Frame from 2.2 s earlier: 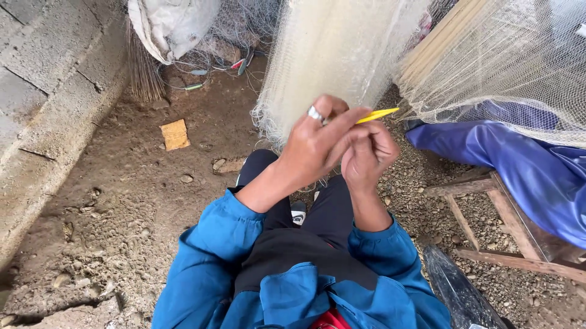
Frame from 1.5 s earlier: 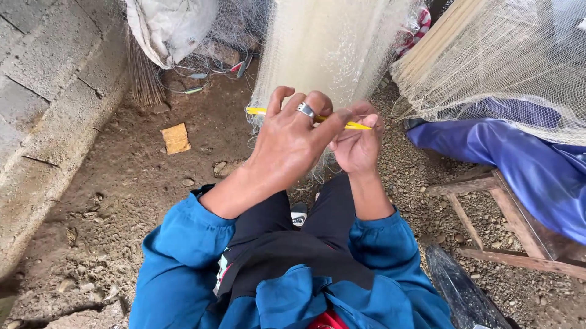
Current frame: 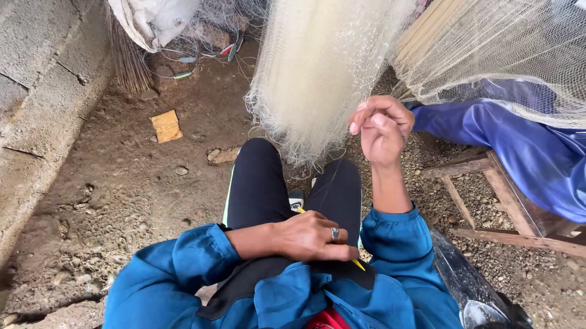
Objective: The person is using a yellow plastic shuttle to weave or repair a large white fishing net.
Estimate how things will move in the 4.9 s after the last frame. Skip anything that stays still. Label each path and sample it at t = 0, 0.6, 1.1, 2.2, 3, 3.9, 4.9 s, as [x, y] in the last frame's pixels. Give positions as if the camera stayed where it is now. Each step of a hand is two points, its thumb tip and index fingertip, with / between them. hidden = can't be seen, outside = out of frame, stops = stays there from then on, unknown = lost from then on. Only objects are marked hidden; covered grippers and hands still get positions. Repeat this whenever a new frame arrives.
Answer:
yellow plastic netting shuttle: [331, 239] [305, 203] [303, 198] [243, 187] [276, 215] [287, 71] [276, 72]
large white fishing net: [322, 73] [320, 66] [322, 55] [331, 49] [330, 55] [337, 34] [340, 40]
left hand: [348, 252]/[355, 252] [307, 209]/[310, 186] [301, 201]/[315, 182] [246, 191]/[255, 175] [285, 222]/[294, 201] [326, 81]/[323, 69] [305, 78]/[303, 78]
right hand: [376, 116]/[364, 107] [371, 113]/[364, 104] [338, 112]/[337, 109] [288, 107]/[287, 93] [326, 100]/[340, 94] [317, 87]/[319, 73] [326, 90]/[338, 54]

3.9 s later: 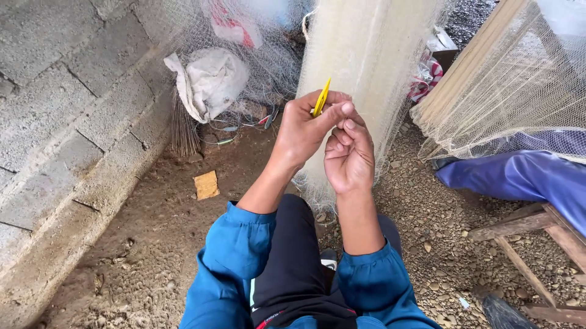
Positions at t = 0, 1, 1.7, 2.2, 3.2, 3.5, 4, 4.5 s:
yellow plastic netting shuttle: [320, 102] [310, 108] [278, 163] [282, 274] [300, 67] [330, 104] [408, 267] [404, 270]
large white fishing net: [362, 78] [364, 81] [360, 85] [354, 92] [370, 99] [368, 87] [356, 91] [355, 95]
left hand: [354, 108]/[351, 99] [335, 111]/[333, 112] [271, 174]/[286, 138] [287, 279]/[301, 267] [319, 104]/[317, 106] [340, 138]/[352, 132] [445, 296]/[456, 297] [429, 282]/[428, 287]
right hand: [346, 123]/[347, 111] [355, 125]/[364, 95] [351, 134]/[364, 111] [334, 135]/[338, 132] [311, 132]/[313, 127] [329, 142]/[335, 138] [334, 133]/[335, 128] [351, 129]/[340, 130]

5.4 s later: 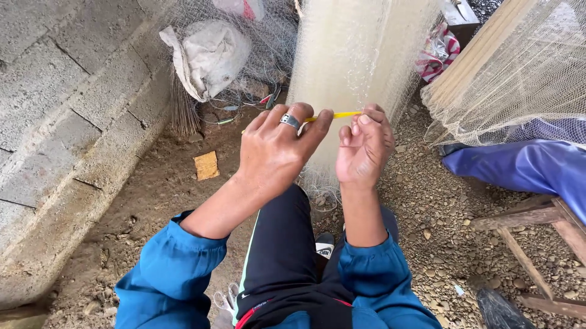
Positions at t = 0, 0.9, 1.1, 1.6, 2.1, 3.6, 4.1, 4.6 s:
yellow plastic netting shuttle: [309, 120] [425, 104] [412, 83] [325, 153] [307, 265] [293, 161] [313, 66] [316, 78]
large white fishing net: [357, 78] [353, 66] [362, 68] [356, 77] [350, 82] [351, 77] [367, 78] [365, 76]
left hand: [312, 117]/[325, 118] [433, 108]/[432, 88] [390, 82]/[406, 71] [345, 172]/[364, 170] [308, 273]/[328, 264] [335, 168]/[353, 148] [345, 84]/[330, 97] [341, 93]/[353, 102]
right hand: [360, 117]/[363, 122] [359, 125]/[351, 128] [366, 123]/[369, 115] [369, 126]/[369, 124] [361, 114]/[367, 113] [367, 126]/[363, 127] [366, 125]/[362, 139] [367, 126]/[357, 139]

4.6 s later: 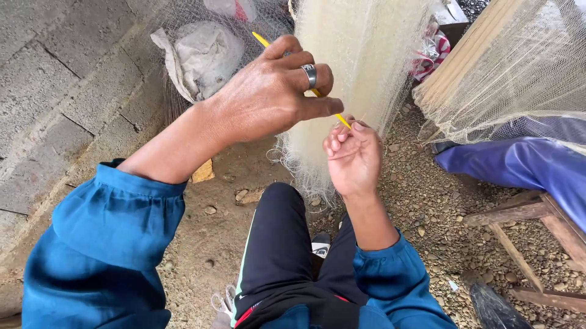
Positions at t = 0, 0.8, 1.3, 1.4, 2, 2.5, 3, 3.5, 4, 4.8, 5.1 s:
yellow plastic netting shuttle: [302, 80] [334, 256] [334, 286] [334, 286] [316, 147] [300, 142] [302, 141] [301, 141] [308, 138] [289, 116] [306, 117]
large white fishing net: [353, 78] [339, 79] [324, 92] [324, 93] [330, 85] [330, 79] [328, 78] [329, 76] [336, 75] [345, 72] [346, 72]
left hand: [328, 95]/[339, 104] [358, 281]/[353, 280] [353, 294]/[363, 296] [350, 292]/[359, 295] [330, 147]/[328, 150] [311, 138]/[323, 133] [309, 139]/[320, 130] [308, 141]/[317, 132] [316, 134]/[330, 129] [306, 100]/[316, 120] [344, 133]/[329, 129]
right hand: [355, 127]/[346, 139] [342, 124]/[336, 130] [350, 134]/[345, 139] [351, 138]/[345, 141] [372, 124]/[367, 126] [362, 129]/[353, 133] [359, 127]/[351, 131] [358, 130]/[349, 133] [356, 132]/[346, 135] [357, 122]/[344, 119] [358, 121]/[349, 127]

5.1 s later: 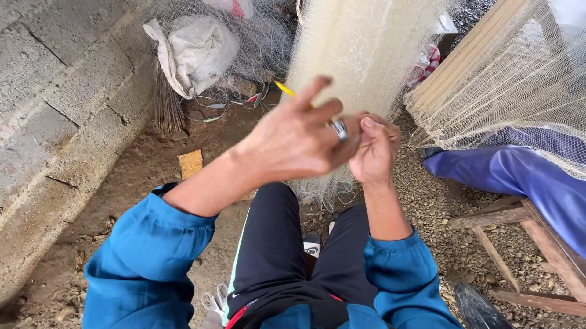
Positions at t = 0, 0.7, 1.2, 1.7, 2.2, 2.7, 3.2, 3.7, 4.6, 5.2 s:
yellow plastic netting shuttle: [322, 116] [333, 275] [333, 264] [306, 220] [383, 168] [397, 126] [395, 133] [406, 140] [397, 148] [413, 149]
large white fishing net: [357, 73] [341, 90] [342, 90] [337, 97] [333, 98] [336, 75] [341, 77] [348, 78] [352, 74] [345, 70]
left hand: [361, 133]/[345, 128] [343, 278]/[352, 283] [339, 268]/[349, 264] [309, 223]/[319, 218] [409, 176]/[415, 161] [429, 140]/[429, 139] [425, 143]/[423, 145] [431, 145]/[429, 151] [407, 148]/[432, 138] [425, 152]/[442, 161]
right hand: [366, 123]/[358, 128] [356, 133]/[343, 135] [361, 136]/[367, 127] [430, 144]/[421, 142] [460, 163]/[451, 159] [468, 155]/[458, 153] [447, 143]/[426, 141] [444, 144]/[435, 139] [455, 153]/[451, 150] [434, 164]/[434, 163]

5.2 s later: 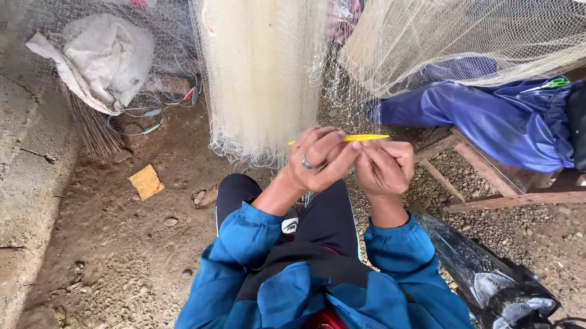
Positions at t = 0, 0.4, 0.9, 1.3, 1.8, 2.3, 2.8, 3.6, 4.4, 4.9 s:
yellow plastic netting shuttle: [339, 139] [323, 148] [245, 151] [210, 124] [214, 102] [206, 187] [268, 185] [308, 202] [294, 158] [301, 152]
large white fishing net: [264, 75] [259, 90] [250, 90] [255, 84] [265, 74] [254, 85] [259, 103] [267, 116] [257, 110] [258, 105]
left hand: [350, 139]/[363, 145] [339, 160]/[341, 148] [229, 175]/[232, 160] [187, 147]/[191, 135] [201, 116]/[197, 114] [177, 187]/[173, 182] [268, 187]/[276, 174] [309, 202]/[316, 192] [292, 161]/[305, 148] [294, 157]/[312, 148]
right hand: [362, 141]/[362, 141] [332, 164]/[331, 158] [271, 131]/[268, 128] [251, 112]/[246, 112] [233, 105]/[235, 96] [272, 107]/[261, 104] [304, 132]/[297, 132] [319, 135]/[321, 133] [337, 138]/[337, 136] [335, 143]/[335, 142]

